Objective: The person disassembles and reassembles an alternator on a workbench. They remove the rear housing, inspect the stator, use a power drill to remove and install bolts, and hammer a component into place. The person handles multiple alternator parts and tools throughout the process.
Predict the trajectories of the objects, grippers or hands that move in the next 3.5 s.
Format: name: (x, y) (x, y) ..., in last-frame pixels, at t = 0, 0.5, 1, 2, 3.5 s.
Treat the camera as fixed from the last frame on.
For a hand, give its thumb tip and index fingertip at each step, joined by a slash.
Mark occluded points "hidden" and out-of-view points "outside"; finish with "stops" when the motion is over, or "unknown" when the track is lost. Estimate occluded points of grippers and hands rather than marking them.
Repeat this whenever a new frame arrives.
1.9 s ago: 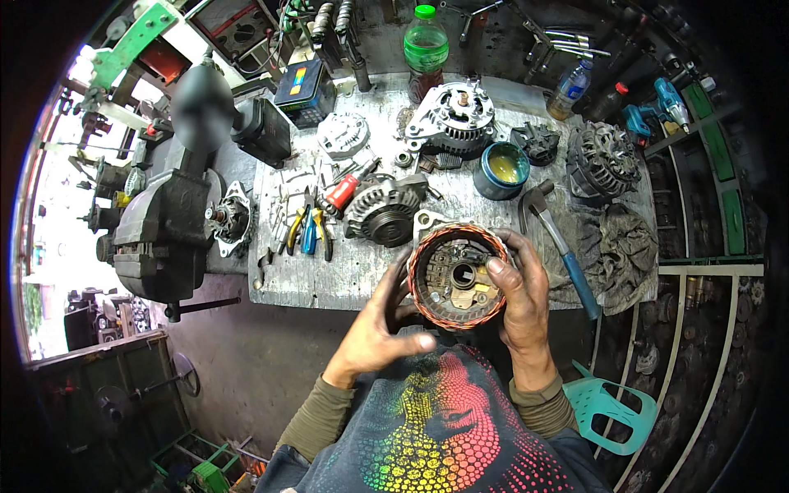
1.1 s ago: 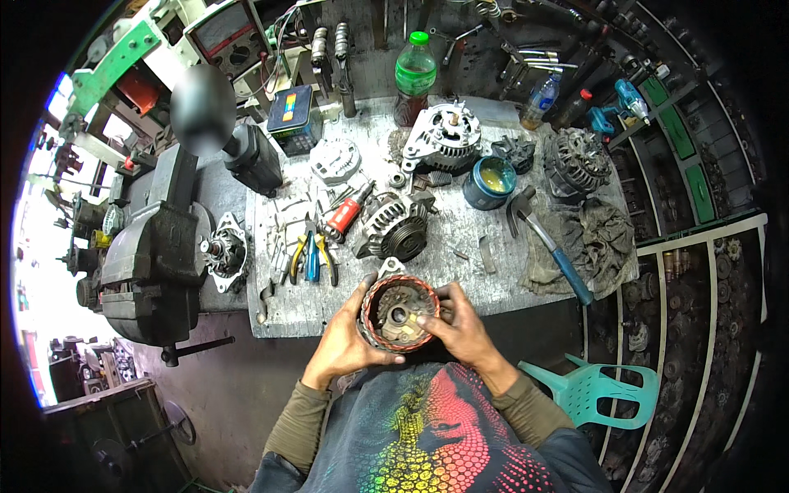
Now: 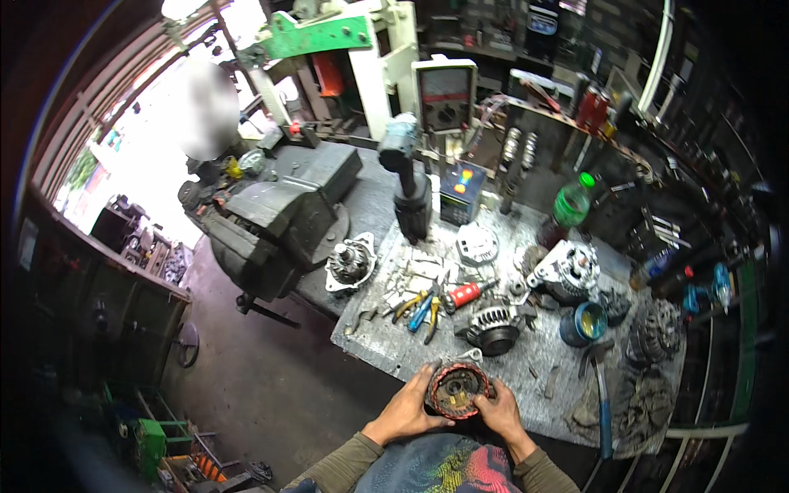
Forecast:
alternator housing with copper stator: (459, 388) (425, 383) (279, 393) (182, 291) (235, 230)
left hand: (452, 421)/(435, 360) (436, 424)/(433, 414) (303, 412)/(299, 400) (178, 292)/(184, 286) (223, 251)/(226, 246)
right hand: (474, 395)/(482, 386) (451, 389)/(453, 383) (291, 372)/(301, 378) (222, 260)/(232, 262) (230, 176)/(239, 172)

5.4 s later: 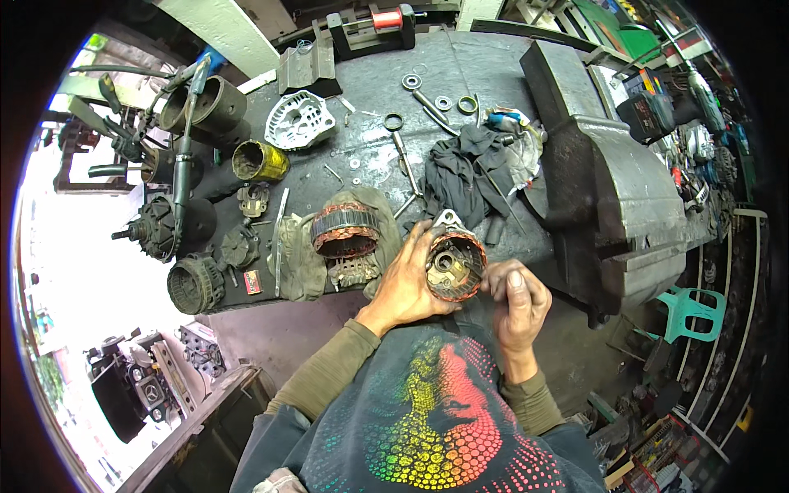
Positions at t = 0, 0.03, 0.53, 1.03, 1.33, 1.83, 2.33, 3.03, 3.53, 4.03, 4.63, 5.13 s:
alternator housing with copper stator: (452, 265) (453, 265) (448, 266) (447, 264) (447, 262) (448, 262) (443, 257) (443, 249) (443, 247) (437, 245) (443, 250) (443, 243)
blue-handled screwdriver: (485, 285) (487, 285) (487, 272) (485, 266) (476, 260) (475, 285) (484, 282) (490, 270) (493, 273) (490, 266) (484, 283) hidden
left hand: (455, 308)/(438, 228) (455, 308)/(438, 227) (452, 304)/(433, 229) (436, 255)/(443, 208) (433, 259)/(450, 213) (431, 259)/(453, 212) (439, 241)/(451, 200) (485, 281)/(496, 249) (479, 285)/(497, 249) (477, 272)/(484, 245) (481, 285)/(488, 262) (469, 276)/(472, 244)
right hand: (516, 273)/(500, 291) (517, 276)/(500, 295) (503, 298)/(500, 300) (488, 296)/(493, 306) (493, 304)/(489, 317) (485, 354)/(493, 344) (475, 289)/(480, 275) (500, 284)/(501, 251) (489, 297)/(489, 262) (494, 281)/(503, 260) (473, 303)/(488, 267) (472, 290)/(484, 260)

